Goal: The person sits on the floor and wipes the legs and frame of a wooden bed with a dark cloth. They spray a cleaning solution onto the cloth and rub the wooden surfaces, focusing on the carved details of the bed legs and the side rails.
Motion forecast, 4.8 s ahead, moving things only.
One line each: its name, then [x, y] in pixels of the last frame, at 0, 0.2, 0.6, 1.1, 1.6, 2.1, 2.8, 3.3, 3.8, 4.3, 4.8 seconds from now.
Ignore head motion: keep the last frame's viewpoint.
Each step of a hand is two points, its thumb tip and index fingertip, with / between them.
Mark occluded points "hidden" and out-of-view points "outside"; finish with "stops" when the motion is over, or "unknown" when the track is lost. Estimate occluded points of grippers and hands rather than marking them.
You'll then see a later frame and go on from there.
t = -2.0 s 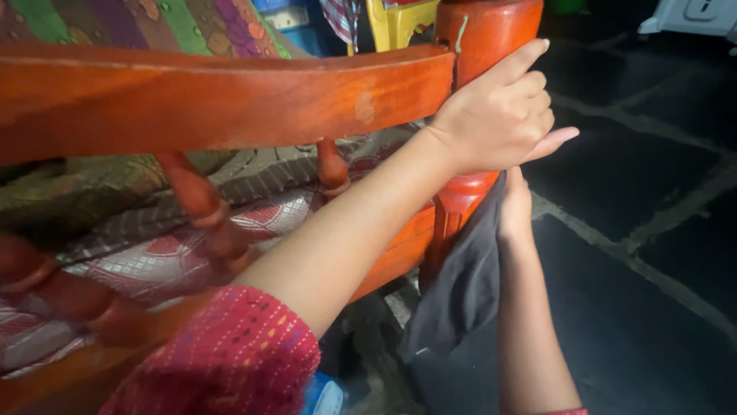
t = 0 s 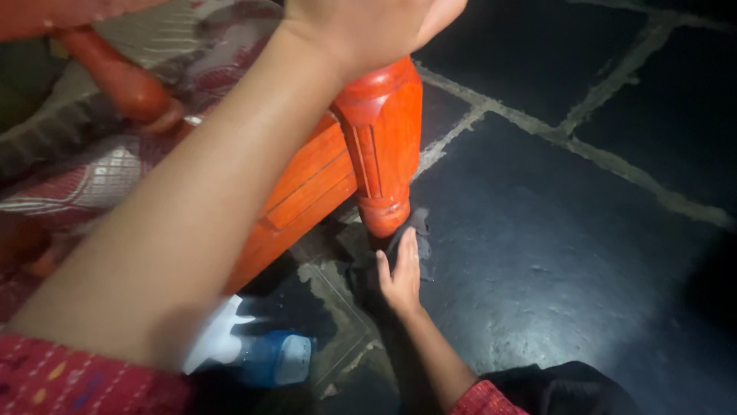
dark gray cloth: [410, 244] [424, 218] [416, 256] [396, 270] [392, 273] [392, 277] [383, 220] [393, 269] [400, 283] [404, 286] [419, 271]
right hand: [379, 252]/[408, 226] [379, 231]/[407, 203] [376, 265]/[394, 237] [407, 236]/[419, 199] [410, 217]/[410, 219] [415, 224]/[416, 226] [406, 165]/[414, 144] [420, 231]/[427, 210] [425, 227]/[414, 215] [422, 205]/[401, 204] [401, 251]/[411, 236]

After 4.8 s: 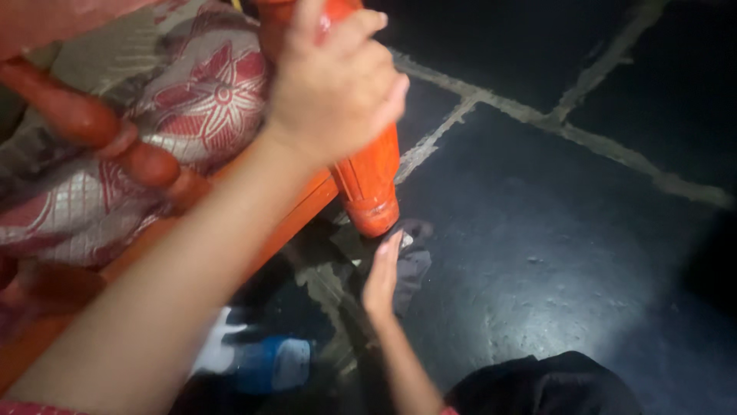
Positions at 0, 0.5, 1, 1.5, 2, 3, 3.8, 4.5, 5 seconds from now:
dark gray cloth: [405, 265] [392, 273] [400, 282] [396, 265] [414, 194] [430, 235] [403, 248] [409, 258] [405, 294]
left hand: [392, 85]/[376, 81] [373, 221]/[389, 201] [383, 222]/[388, 201] [396, 213]/[390, 193] [391, 204]/[410, 158] [374, 150]/[417, 123] [364, 157]/[408, 121] [368, 159]/[407, 116] [360, 160]/[403, 116]
right hand: [386, 247]/[398, 231] [401, 211]/[385, 217] [382, 213]/[370, 214] [373, 211]/[366, 209] [418, 168]/[395, 166] [409, 191]/[405, 188] [379, 196]/[370, 198] [397, 185]/[385, 190] [424, 238]/[430, 234]

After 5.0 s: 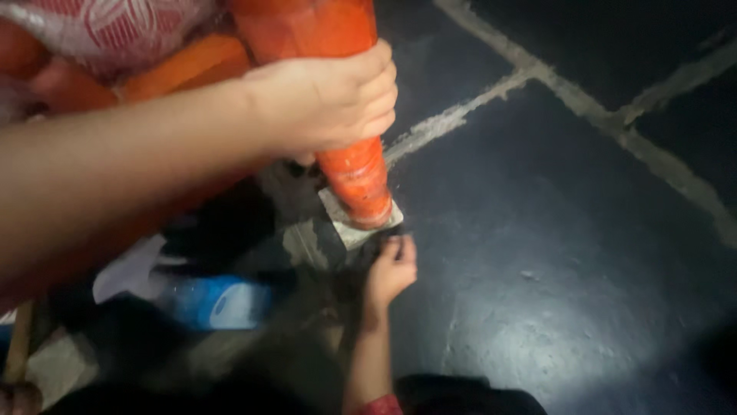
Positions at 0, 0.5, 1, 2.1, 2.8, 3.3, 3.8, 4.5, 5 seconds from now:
dark gray cloth: [359, 288] [351, 285] [327, 286] [330, 292] [341, 272] [334, 276] [343, 278] [360, 362] outside
left hand: [313, 138]/[370, 95] [316, 144]/[378, 100] [317, 141]/[372, 97] [320, 149]/[368, 110] [375, 204]/[378, 183] [376, 205]/[380, 183] [380, 210]/[384, 191] outside outside/[90, 397]
right hand: [394, 235]/[405, 230] [384, 233]/[398, 228] [364, 232]/[386, 224] [375, 233]/[382, 229] [378, 232]/[378, 232] [376, 227]/[377, 226] [378, 235]/[384, 236] [345, 300]/[349, 290] [169, 367]/[180, 364]

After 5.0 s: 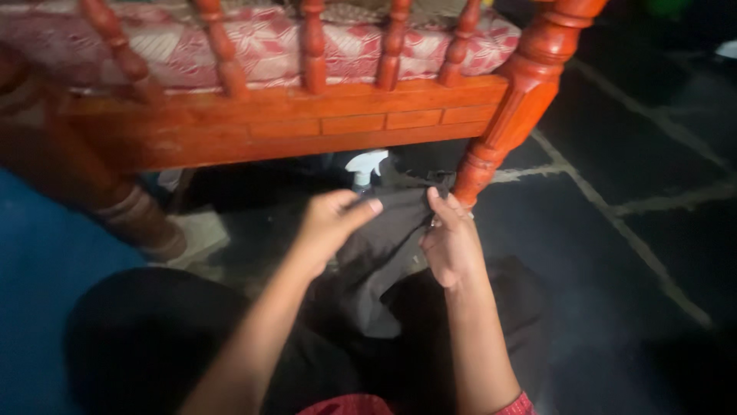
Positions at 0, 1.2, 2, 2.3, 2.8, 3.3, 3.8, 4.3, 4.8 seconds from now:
dark gray cloth: [378, 251] outside [518, 66] [450, 36] [489, 68] [540, 66] [541, 56] [539, 61] [562, 80]
left hand: [376, 209]/[376, 209] [179, 56]/[177, 50] outside outside outside outside outside outside outside
right hand: [436, 199]/[436, 202] outside outside outside outside outside outside outside outside

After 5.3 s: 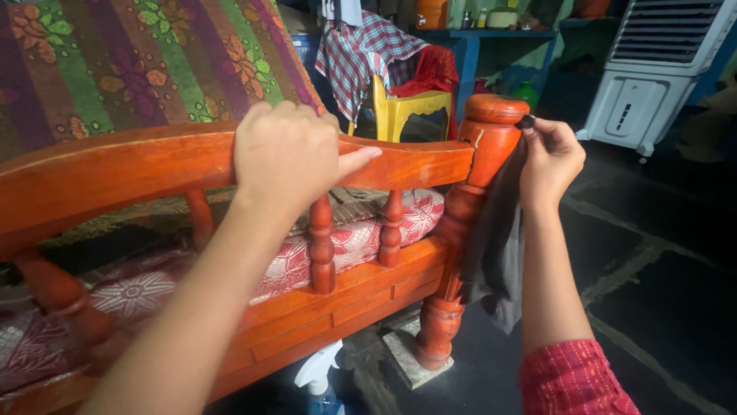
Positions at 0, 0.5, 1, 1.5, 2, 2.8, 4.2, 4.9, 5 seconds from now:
dark gray cloth: [496, 236] [466, 251] [491, 237] [474, 240] [502, 233] [497, 242] [505, 198] [456, 239] [466, 236]
right hand: [525, 124]/[528, 121] [458, 118]/[461, 117] [511, 135]/[505, 126] [450, 122]/[451, 122] [513, 144]/[495, 131] [507, 136]/[508, 132] [522, 112]/[532, 114] [463, 136]/[458, 126] [459, 131]/[456, 129]

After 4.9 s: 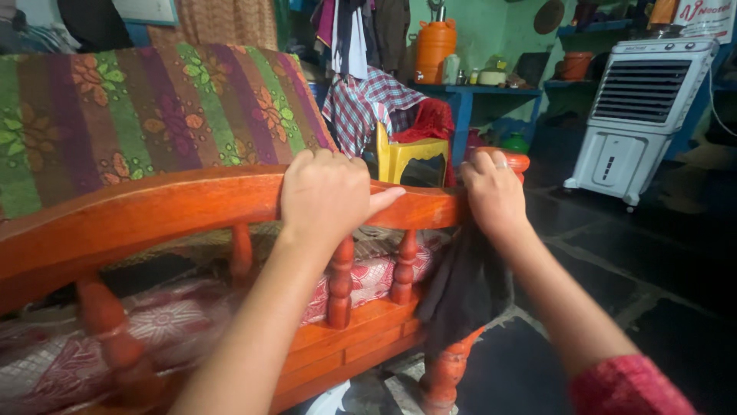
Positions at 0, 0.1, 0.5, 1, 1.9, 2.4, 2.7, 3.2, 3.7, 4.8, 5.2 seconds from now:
dark gray cloth: [463, 277] [472, 274] [476, 288] [584, 268] [353, 325] [308, 283] [367, 325] [452, 324] [474, 414] [160, 258] [238, 261]
left hand: [397, 193]/[346, 184] [397, 194]/[346, 185] [393, 199]/[344, 187] [391, 194]/[345, 188] [15, 196]/outside [21, 197]/[2, 222] [2, 195]/[2, 219] outside/[21, 210] [57, 209]/[51, 226] outside outside
right hand: [469, 181]/[465, 172] [465, 176]/[462, 174] [488, 202]/[481, 182] [526, 183]/[520, 169] [363, 201]/[358, 169] [229, 226]/[207, 186] [319, 253]/[319, 220] [496, 248]/[471, 241] [538, 339]/[531, 309] [44, 188]/[93, 205] [193, 185]/[220, 195]

